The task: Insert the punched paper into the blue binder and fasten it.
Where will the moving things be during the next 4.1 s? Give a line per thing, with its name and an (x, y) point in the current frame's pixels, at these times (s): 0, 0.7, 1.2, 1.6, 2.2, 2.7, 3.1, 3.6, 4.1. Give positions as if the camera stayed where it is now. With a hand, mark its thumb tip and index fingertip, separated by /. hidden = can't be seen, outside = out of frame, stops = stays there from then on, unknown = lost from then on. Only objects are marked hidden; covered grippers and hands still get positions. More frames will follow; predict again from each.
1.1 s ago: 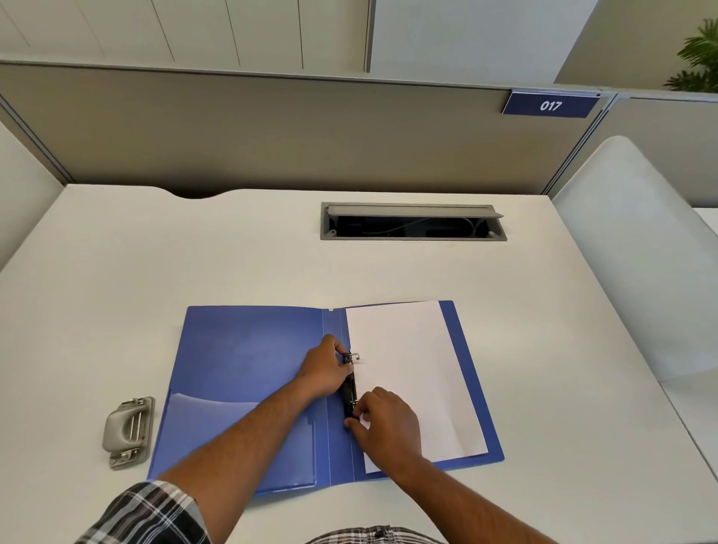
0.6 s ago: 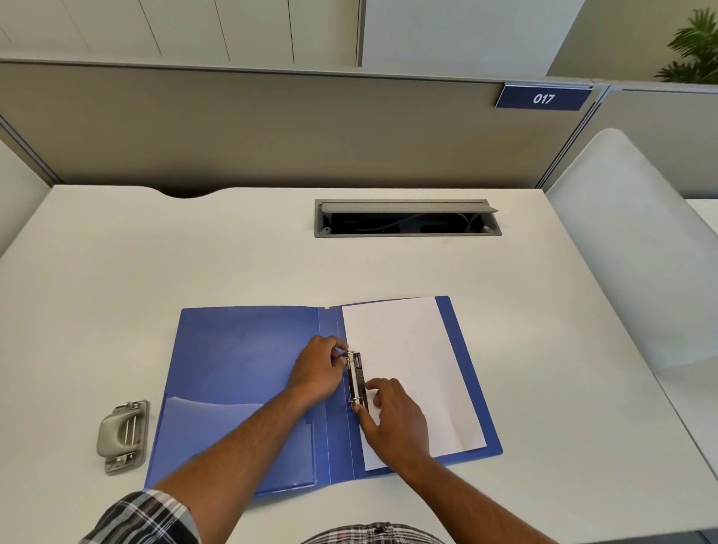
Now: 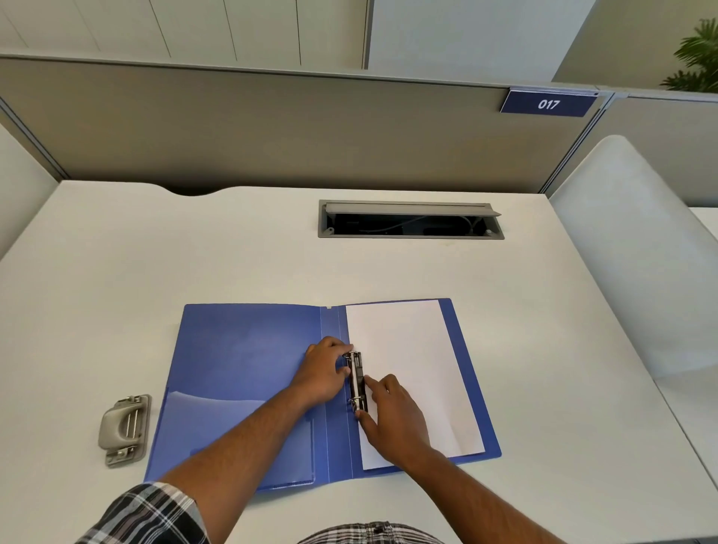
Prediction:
left hand: (347, 366)/(350, 343) (354, 372)/(356, 340) (346, 367)/(357, 343) (346, 369)/(356, 342) (346, 370)/(359, 349) (345, 369)/(358, 345) (342, 370)/(357, 349) (344, 370)/(357, 345) (326, 385)/(326, 352)
right hand: (355, 405)/(364, 372) (359, 403)/(366, 366) (359, 406)/(362, 370) (358, 401)/(358, 369) (357, 409)/(360, 373) (356, 409)/(358, 374) (357, 411)/(358, 378) (357, 409)/(357, 374) (370, 410)/(377, 383)

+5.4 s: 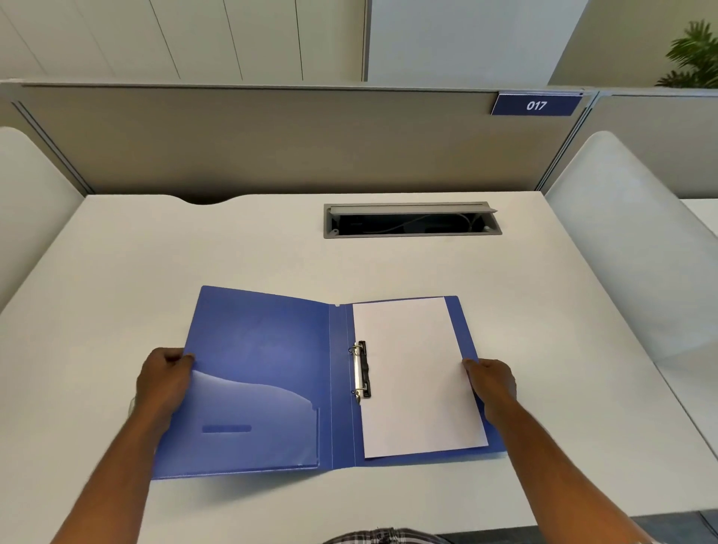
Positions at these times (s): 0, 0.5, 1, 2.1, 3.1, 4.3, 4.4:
blue ring binder: (337, 381) (343, 379) (391, 380) (392, 386) (332, 343) (248, 244) (243, 243)
left hand: (187, 356)/(190, 355) (259, 334)/(246, 345) (326, 352)/(326, 362) (355, 370)/(334, 377) (298, 336)/(266, 314) (221, 236)/(201, 231) (217, 235)/(197, 230)
right hand: (468, 359)/(471, 373) (464, 361)/(465, 375) (471, 354)/(467, 379) (434, 383)/(438, 383) (375, 337)/(383, 326) (275, 240)/(298, 231) (269, 238)/(293, 230)

